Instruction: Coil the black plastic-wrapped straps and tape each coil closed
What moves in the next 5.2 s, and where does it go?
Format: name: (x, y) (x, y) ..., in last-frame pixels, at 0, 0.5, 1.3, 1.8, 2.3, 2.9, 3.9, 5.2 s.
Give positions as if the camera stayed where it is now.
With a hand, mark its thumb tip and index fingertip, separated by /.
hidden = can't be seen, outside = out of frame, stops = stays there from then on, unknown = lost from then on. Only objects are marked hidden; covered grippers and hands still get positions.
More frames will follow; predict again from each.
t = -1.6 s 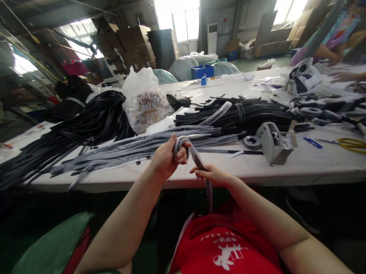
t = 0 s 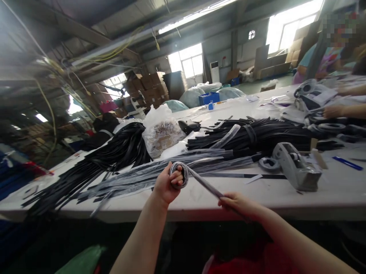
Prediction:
black plastic-wrapped strap: (183, 172) (195, 179) (216, 210) (221, 212) (226, 227) (238, 269) (240, 272) (252, 244)
left hand: (172, 164)/(179, 168) (194, 174)/(196, 173) (207, 190)/(217, 206) (209, 198)/(217, 205) (219, 210)/(221, 212) (236, 244)/(237, 250) (239, 251)/(237, 254) (237, 228)/(239, 234)
right hand: (219, 199)/(220, 206) (217, 209)/(216, 227) (222, 197)/(216, 211) (223, 210)/(220, 214) (228, 229)/(225, 223) (243, 233)/(242, 229) (239, 243)/(242, 244) (244, 237)/(245, 241)

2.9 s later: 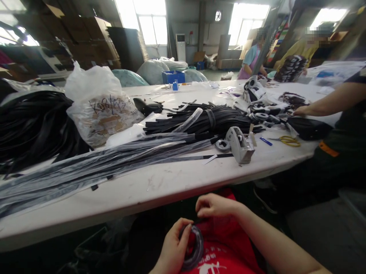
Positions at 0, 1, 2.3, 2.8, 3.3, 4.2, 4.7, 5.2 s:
black plastic-wrapped strap: (193, 245) (195, 247) (206, 220) (199, 246) (198, 248) (199, 245) (197, 244) (201, 248)
small paper label: hidden (188, 208) hidden (203, 197) (204, 219) (203, 223) (202, 228) (201, 233)
left hand: (193, 224)/(194, 227) (195, 230)/(194, 231) (194, 210)/(196, 213) (195, 231)/(197, 227) (193, 222)/(196, 229) (192, 220)/(196, 227) (194, 220)/(197, 229) (198, 225)/(197, 234)
right hand: (199, 211)/(198, 207) (195, 222)/(198, 220) (200, 216)/(200, 218) (202, 213)/(203, 210) (211, 222)/(215, 232) (216, 229)/(210, 230) (205, 248)/(198, 242) (199, 223)/(204, 227)

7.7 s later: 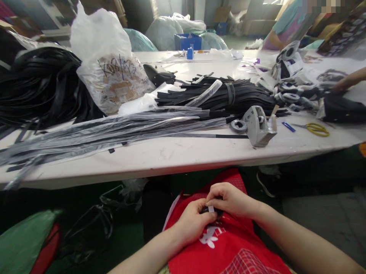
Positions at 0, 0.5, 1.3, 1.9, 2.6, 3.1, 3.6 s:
black plastic-wrapped strap: (212, 213) (213, 215) (211, 184) (210, 178) (211, 177) (211, 173) (206, 176)
small paper label: (211, 209) (214, 212) (213, 179) (208, 175) (210, 177) (211, 178) hidden
piece of clear tape: hidden hidden hidden hidden (272, 146) (220, 171) (209, 179)
left hand: (220, 217)/(221, 211) (219, 218)/(219, 215) (217, 177)/(217, 172) (209, 173)/(210, 168) (210, 175)/(209, 169) (214, 180)/(211, 169) (209, 185)/(208, 172)
right hand: (208, 202)/(207, 207) (216, 209)/(211, 213) (228, 187)/(218, 173) (273, 128)/(271, 130) (271, 141)/(272, 146) (222, 169)/(221, 174) (211, 178)/(211, 182)

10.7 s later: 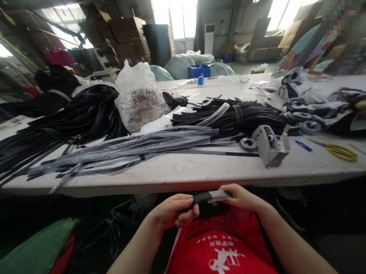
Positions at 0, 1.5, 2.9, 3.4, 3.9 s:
black plastic-wrapped strap: (208, 196) (203, 187) hidden hidden (203, 187)
left hand: (194, 199)/(199, 212) (204, 180)/(206, 192) unknown
right hand: (217, 200)/(218, 203) (200, 193)/(195, 197) unknown

